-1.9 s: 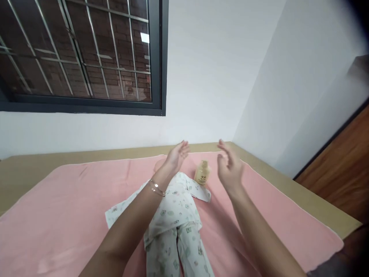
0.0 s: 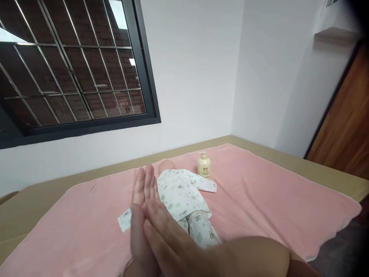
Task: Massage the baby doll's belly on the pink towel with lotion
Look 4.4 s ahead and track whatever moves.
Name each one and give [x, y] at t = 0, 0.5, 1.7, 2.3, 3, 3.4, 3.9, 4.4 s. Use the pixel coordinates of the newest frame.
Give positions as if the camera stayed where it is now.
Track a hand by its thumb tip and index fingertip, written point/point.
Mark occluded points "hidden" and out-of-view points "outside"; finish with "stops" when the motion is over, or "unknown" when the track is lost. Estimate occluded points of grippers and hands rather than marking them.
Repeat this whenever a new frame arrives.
left hand: [135, 196]/[138, 172] [161, 172]/[161, 165] [161, 180]/[163, 175] [164, 184]/[164, 176] [169, 182]/[168, 182] [169, 179]/[167, 180] [169, 180]/[167, 186] [169, 181]/[166, 178]
right hand: [145, 271]/[145, 221] [163, 190]/[160, 169] [169, 193]/[164, 183] [176, 180]/[175, 177] [174, 181]/[176, 172] [172, 185]/[173, 182] [174, 180]/[175, 180] [174, 182]/[174, 178]

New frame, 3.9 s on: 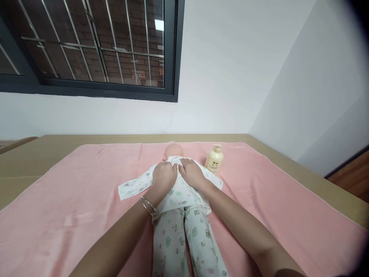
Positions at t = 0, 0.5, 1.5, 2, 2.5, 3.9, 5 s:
left hand: [175, 164]/[171, 168] [174, 164]/[171, 160] [174, 166]/[173, 165] [174, 164]/[174, 161] [175, 166]/[173, 166] stops

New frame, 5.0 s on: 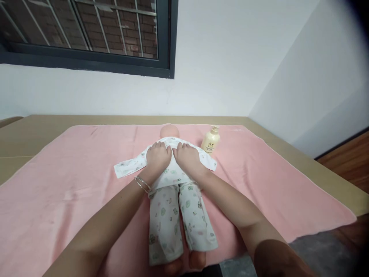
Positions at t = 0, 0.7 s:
right hand: [174, 149]/[179, 145] [184, 142]/[187, 133]

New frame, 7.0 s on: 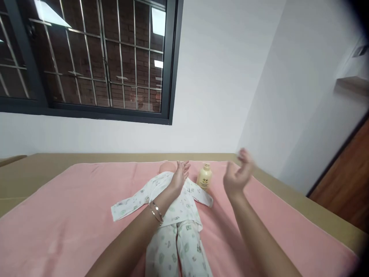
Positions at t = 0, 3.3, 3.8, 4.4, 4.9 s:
left hand: [177, 161]/[189, 161] [176, 181]/[188, 182] [162, 166]/[170, 165] [164, 174]/[167, 176] [163, 180]/[165, 177]

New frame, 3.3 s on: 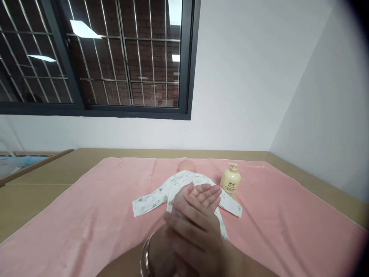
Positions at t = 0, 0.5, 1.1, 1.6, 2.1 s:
left hand: [196, 183]/[210, 185] [179, 164]/[188, 164] [181, 171]/[185, 174] [180, 178]/[183, 175] [179, 178]/[182, 176]
right hand: [174, 222]/[168, 206] [183, 192]/[175, 177] [189, 182]/[189, 174] [188, 182]/[182, 176] [185, 199]/[182, 185]

